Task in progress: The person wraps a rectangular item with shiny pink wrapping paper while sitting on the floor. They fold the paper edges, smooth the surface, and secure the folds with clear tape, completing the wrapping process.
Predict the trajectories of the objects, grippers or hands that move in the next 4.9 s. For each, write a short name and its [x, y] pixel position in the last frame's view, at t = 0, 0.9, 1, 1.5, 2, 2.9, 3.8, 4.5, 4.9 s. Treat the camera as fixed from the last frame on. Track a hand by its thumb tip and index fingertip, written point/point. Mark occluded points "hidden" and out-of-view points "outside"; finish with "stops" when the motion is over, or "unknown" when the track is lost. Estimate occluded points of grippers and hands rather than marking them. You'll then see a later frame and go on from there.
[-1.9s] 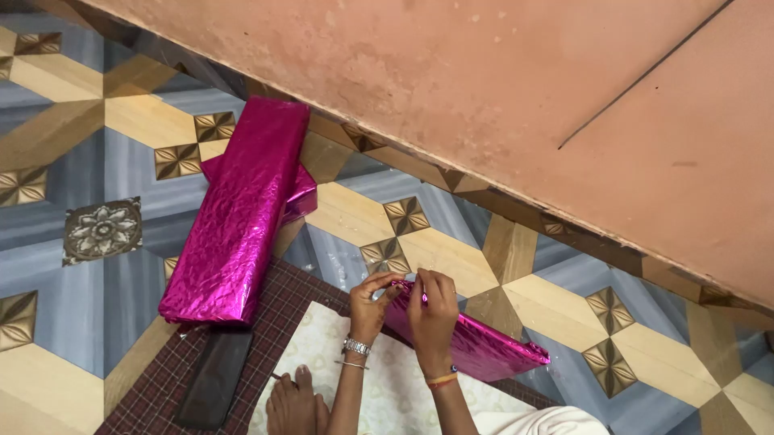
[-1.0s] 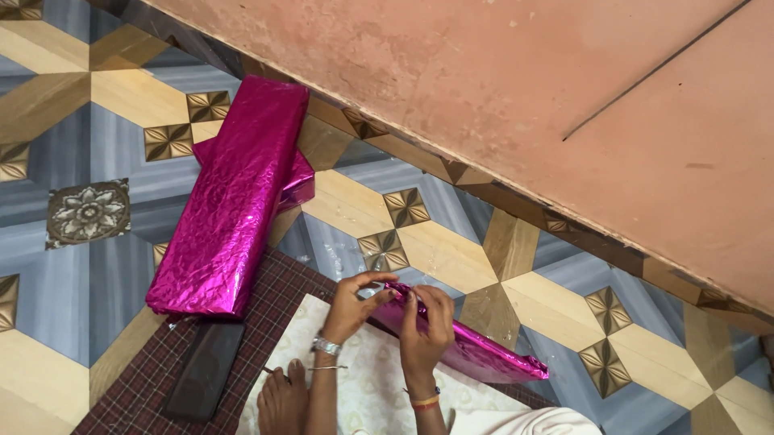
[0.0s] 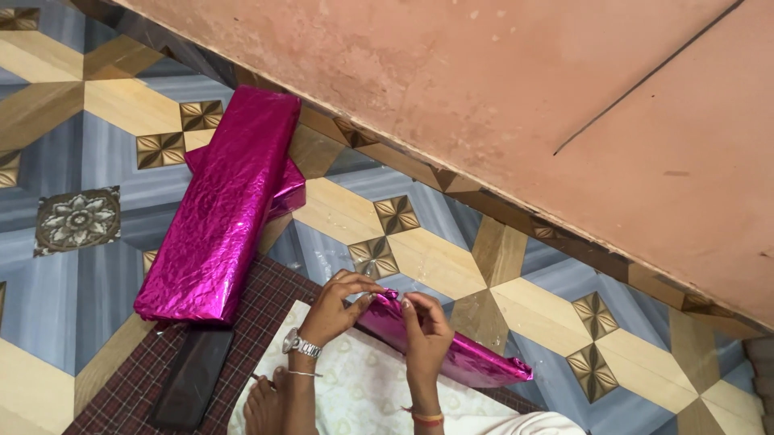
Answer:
flat package wrapped in shiny pink paper: [445, 343] [447, 347] [448, 348] [447, 345] [442, 347] [439, 352] [439, 359] [432, 360] [433, 367]
left hand: [375, 300]/[382, 289] [389, 294]/[379, 314] [389, 298]/[384, 309] [362, 301]/[374, 312] [366, 305]/[371, 305] [370, 305]/[375, 297] [368, 298]/[375, 301] [367, 326]/[366, 314] [359, 320]/[354, 324]
right hand: [405, 304]/[407, 296] [386, 314]/[390, 304] [387, 315]/[391, 302] [379, 320]/[388, 296] [394, 315]/[396, 307] [377, 314]/[402, 289] [376, 313]/[409, 283] [370, 322]/[402, 293] [362, 330]/[395, 308]

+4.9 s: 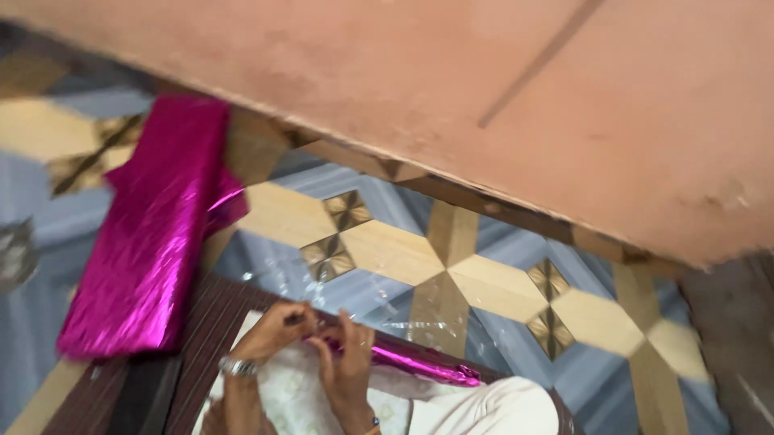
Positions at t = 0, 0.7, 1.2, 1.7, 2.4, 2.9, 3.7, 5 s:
flat package wrapped in shiny pink paper: [393, 359] [391, 352] [379, 366] [380, 367] [385, 356] [374, 336] [359, 328] [395, 316]
left hand: [315, 327]/[311, 332] [299, 326]/[302, 320] [303, 326]/[302, 316] [309, 329]/[313, 321] [311, 324]/[310, 313] [309, 302]/[306, 307] [300, 312]/[290, 318] [309, 311]/[324, 279]
right hand: [313, 338]/[342, 310] [318, 336]/[338, 305] [328, 361]/[344, 346] [333, 361]/[349, 344] [341, 341]/[358, 326] [422, 371]/[438, 350] [427, 312]/[421, 311] [413, 308]/[417, 300]

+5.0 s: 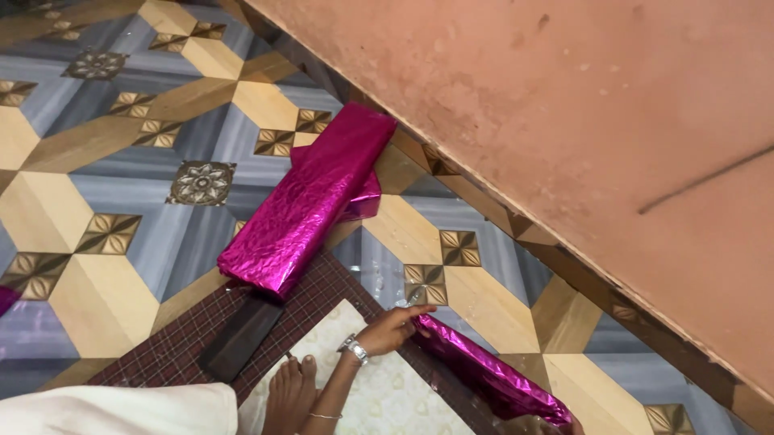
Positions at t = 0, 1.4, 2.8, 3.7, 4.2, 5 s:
flat package wrapped in shiny pink paper: [490, 377] [410, 373] [384, 393] stops
small piece of clear tape: hidden hidden hidden [473, 370] [463, 379] [455, 383]
left hand: [410, 328]/[436, 305] [435, 350]/[442, 339] [427, 347]/[429, 338] [426, 351]/[428, 323] [459, 384]/[457, 375] [458, 392]/[451, 375]
right hand: [507, 380]/[514, 374] outside [516, 375]/[518, 365] [477, 370]/[480, 370] [463, 382]/[465, 379] [455, 382]/[460, 380]

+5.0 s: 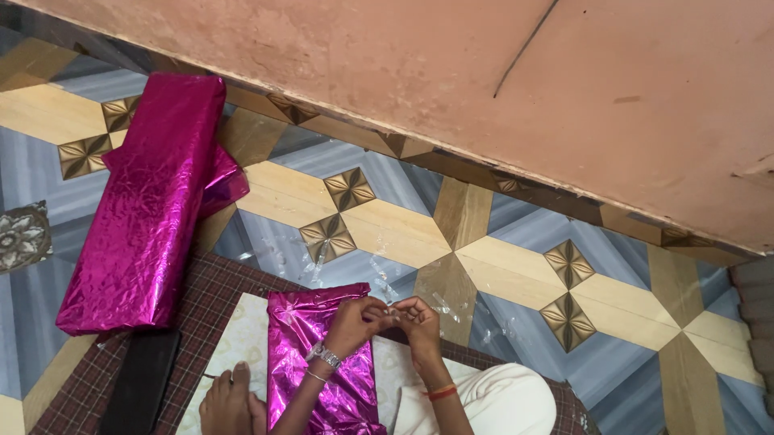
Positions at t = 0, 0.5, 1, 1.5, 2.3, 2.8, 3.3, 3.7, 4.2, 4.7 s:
small piece of clear tape: [392, 313] [386, 313] [383, 317] [381, 323] [369, 316] [372, 315] [376, 318] [375, 327] [377, 321] [373, 320]
left hand: [395, 320]/[386, 308] [381, 319]/[383, 320] [381, 326]/[379, 324] [371, 326]/[375, 323] [360, 326]/[363, 319] [364, 323]/[368, 321] [364, 327]/[369, 322] [365, 334]/[370, 334] [368, 324]/[371, 322] [366, 321]/[368, 318]
right hand: [393, 312]/[396, 308] [395, 314]/[402, 296] [390, 323]/[390, 310] [384, 327]/[385, 324] [377, 321]/[372, 308] [381, 321]/[378, 318] [381, 320]/[379, 320] [383, 329]/[381, 332] [379, 326]/[380, 330] [374, 326]/[375, 328]

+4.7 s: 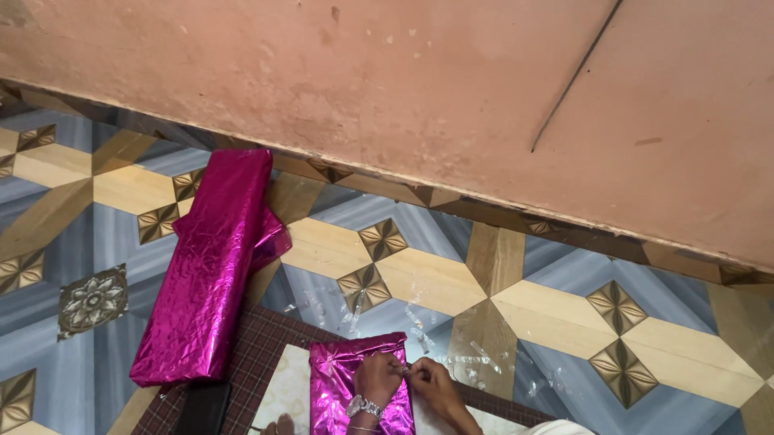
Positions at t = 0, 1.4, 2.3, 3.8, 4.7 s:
left hand: [399, 370]/[401, 367] [374, 358]/[379, 359] [395, 372]/[400, 370] [398, 369]/[400, 365] [397, 370]/[402, 363]
right hand: [407, 376]/[409, 377] [456, 345]/[451, 343] [412, 367]/[410, 364] [407, 372]/[409, 374] [411, 372]/[413, 373]

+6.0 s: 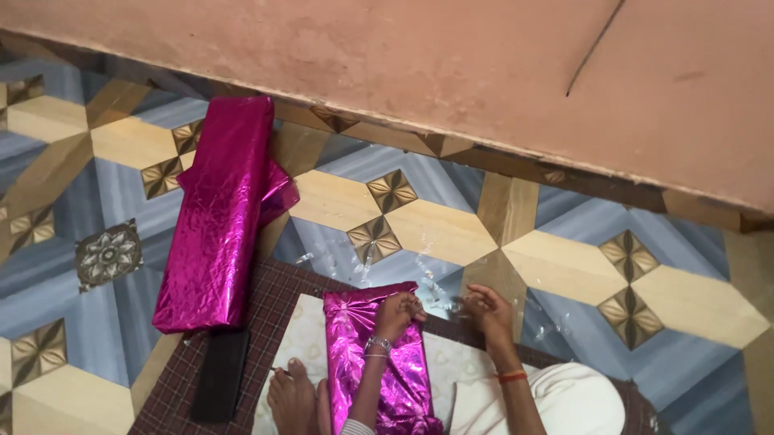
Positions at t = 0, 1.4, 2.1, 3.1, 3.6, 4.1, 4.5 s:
left hand: [414, 308]/[418, 304] [414, 310]/[419, 304] [416, 310]/[418, 308] [356, 297]/[356, 292] [416, 302]/[417, 296] [417, 304]/[417, 300] [380, 299]/[379, 293]
right hand: [468, 299]/[468, 287] [432, 307]/[426, 298] [439, 307]/[439, 303] [472, 289]/[470, 288] [434, 301]/[425, 293] [441, 302]/[437, 298] [445, 304]/[442, 298]

